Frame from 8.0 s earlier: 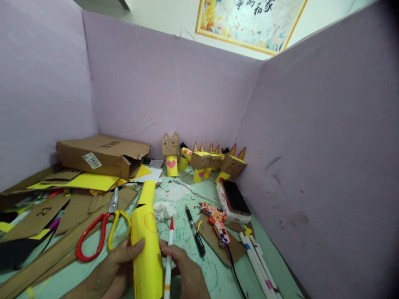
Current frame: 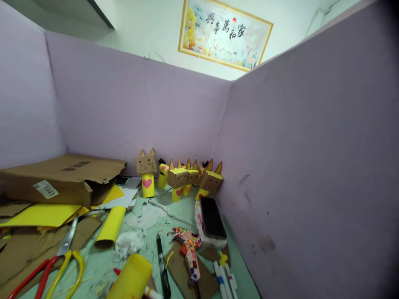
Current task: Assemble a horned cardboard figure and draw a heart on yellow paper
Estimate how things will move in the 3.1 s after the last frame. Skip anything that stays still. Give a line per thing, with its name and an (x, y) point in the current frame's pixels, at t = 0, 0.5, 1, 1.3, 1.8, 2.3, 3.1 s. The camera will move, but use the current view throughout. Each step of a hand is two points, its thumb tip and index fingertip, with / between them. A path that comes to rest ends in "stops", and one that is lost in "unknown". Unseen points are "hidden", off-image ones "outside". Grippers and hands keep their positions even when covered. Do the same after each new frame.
flattened yellow paper tube with orange heart: hidden (138, 265) (126, 292) (139, 293) outside outside outside
white marker with orange tip: hidden hidden (150, 279) (170, 265) (162, 272) (149, 282) (173, 266)

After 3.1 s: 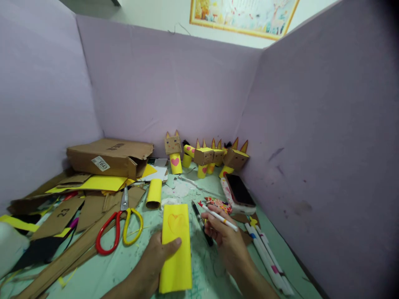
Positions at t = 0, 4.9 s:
white marker with orange tip: (218, 217) (204, 220)
left hand: (187, 239)/(183, 235) (191, 248)/(191, 246)
right hand: (208, 215)/(209, 208) (190, 237)/(196, 213)

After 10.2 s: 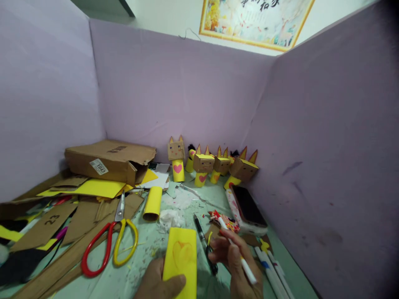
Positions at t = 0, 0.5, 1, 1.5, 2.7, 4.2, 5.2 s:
flattened yellow paper tube with orange heart: (180, 268) (184, 286) (182, 291) (184, 287) stops
white marker with orange tip: (236, 248) (213, 240) (233, 250) (227, 277) (221, 267) (216, 266) (215, 266)
left hand: (189, 274)/(188, 268) (196, 273)/(195, 274) (193, 274)/(195, 272) (194, 274)/(195, 265) (192, 274)/(193, 271) stops
right hand: (229, 244)/(219, 234) (198, 247)/(207, 244) (237, 245)/(226, 240) (209, 263)/(202, 253) (203, 257)/(197, 254) (199, 259)/(193, 259) (199, 260)/(193, 259)

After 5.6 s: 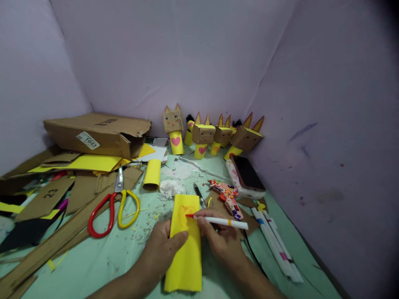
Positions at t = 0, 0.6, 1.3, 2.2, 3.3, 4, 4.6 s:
white marker with orange tip: (217, 221) (217, 221) (223, 217) (226, 214) (223, 217) (217, 222) (214, 225)
right hand: (200, 217)/(195, 216) (201, 217)/(196, 216) (205, 214)/(201, 216) (207, 211)/(203, 214) (205, 214)/(201, 212) (201, 217)/(195, 218) (199, 220)/(194, 223)

